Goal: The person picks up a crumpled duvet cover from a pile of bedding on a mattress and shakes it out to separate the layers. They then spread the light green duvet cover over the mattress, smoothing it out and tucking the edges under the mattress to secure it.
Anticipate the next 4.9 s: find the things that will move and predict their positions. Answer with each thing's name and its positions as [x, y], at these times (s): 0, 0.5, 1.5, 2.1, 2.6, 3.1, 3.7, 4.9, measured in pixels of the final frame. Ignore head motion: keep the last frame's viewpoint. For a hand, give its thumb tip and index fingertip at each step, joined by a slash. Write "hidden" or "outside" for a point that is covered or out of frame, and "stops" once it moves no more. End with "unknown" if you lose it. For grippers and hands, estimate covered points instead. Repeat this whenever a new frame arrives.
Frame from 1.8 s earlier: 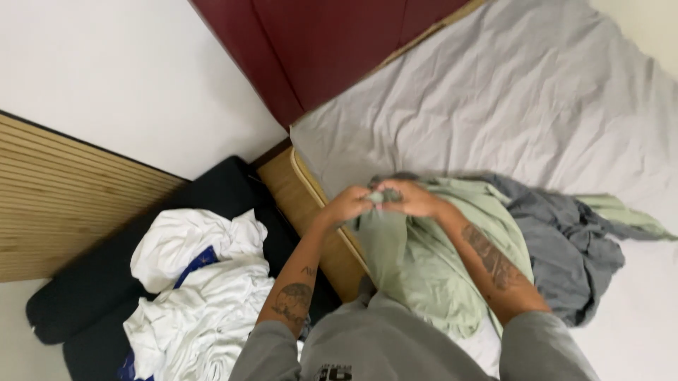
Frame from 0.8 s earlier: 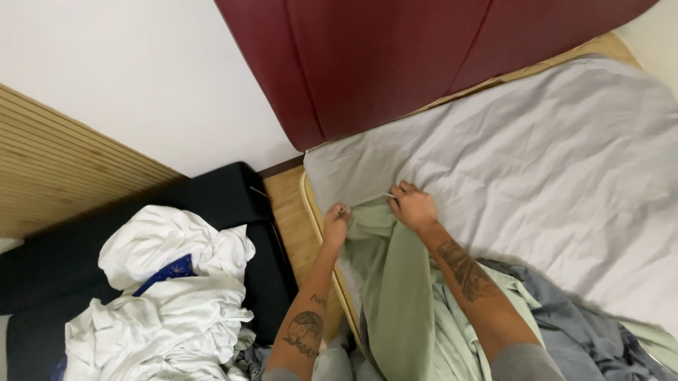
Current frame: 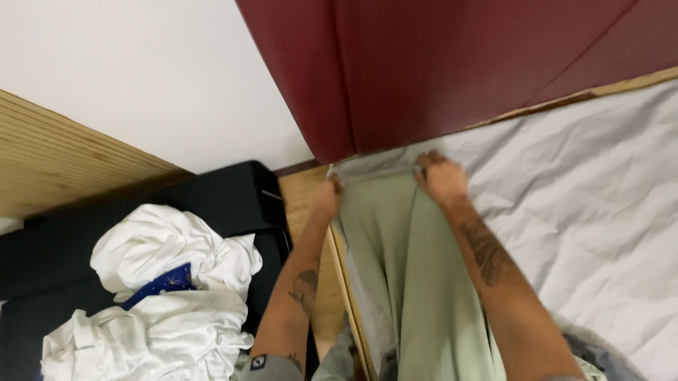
light green and grey duvet cover: [422, 291] [398, 275] [427, 281] [458, 277] [455, 274] [455, 280] [500, 278] [492, 262]
left hand: [343, 185]/[337, 191] [307, 170]/[309, 162] [397, 199]/[398, 180] [398, 198]/[399, 178] [412, 202]/[407, 181] [434, 176]/[435, 164] [408, 164]/[406, 163] [523, 139]/[529, 135]
right hand: [417, 174]/[420, 165] [413, 177]/[417, 174] [419, 187]/[425, 175] [474, 150]/[480, 154] [472, 148]/[486, 150] [452, 166]/[459, 160] [627, 159]/[628, 162] [553, 155]/[556, 150]

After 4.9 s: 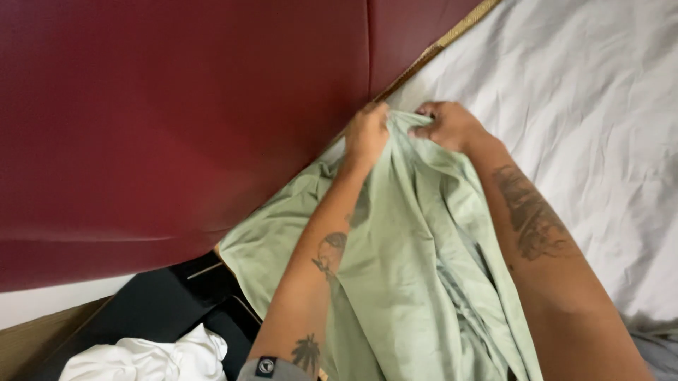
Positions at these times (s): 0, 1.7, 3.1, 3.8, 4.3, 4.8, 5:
light green and grey duvet cover: [408, 270] [451, 230] [432, 203] [428, 184] [428, 190] [438, 185] [443, 192]
left hand: [384, 119]/[389, 113] [396, 135]/[407, 116] [427, 107]/[432, 75] [426, 120]/[429, 92] [435, 102]/[430, 84] [440, 103]/[430, 67] [432, 104]/[427, 67]

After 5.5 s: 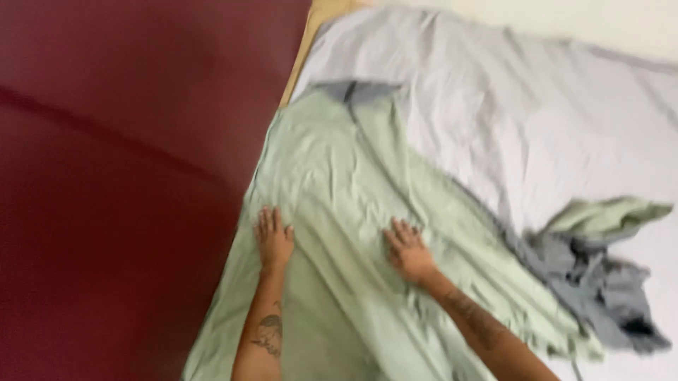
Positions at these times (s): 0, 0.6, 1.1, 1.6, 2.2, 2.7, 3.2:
light green and grey duvet cover: [366, 243] [378, 279] [387, 304] [391, 273] [375, 260] [348, 235] [330, 232]
left hand: [291, 228]/[274, 210] outside/[356, 370] outside/[397, 366] [422, 355]/[395, 341] [416, 349]/[388, 337] [389, 328]/[386, 330] unknown
right hand: [387, 258]/[383, 232] [398, 364]/[389, 338] outside/[395, 346] [428, 353]/[424, 323] [428, 269]/[429, 258] [359, 130]/[368, 108] [346, 123]/[330, 107]

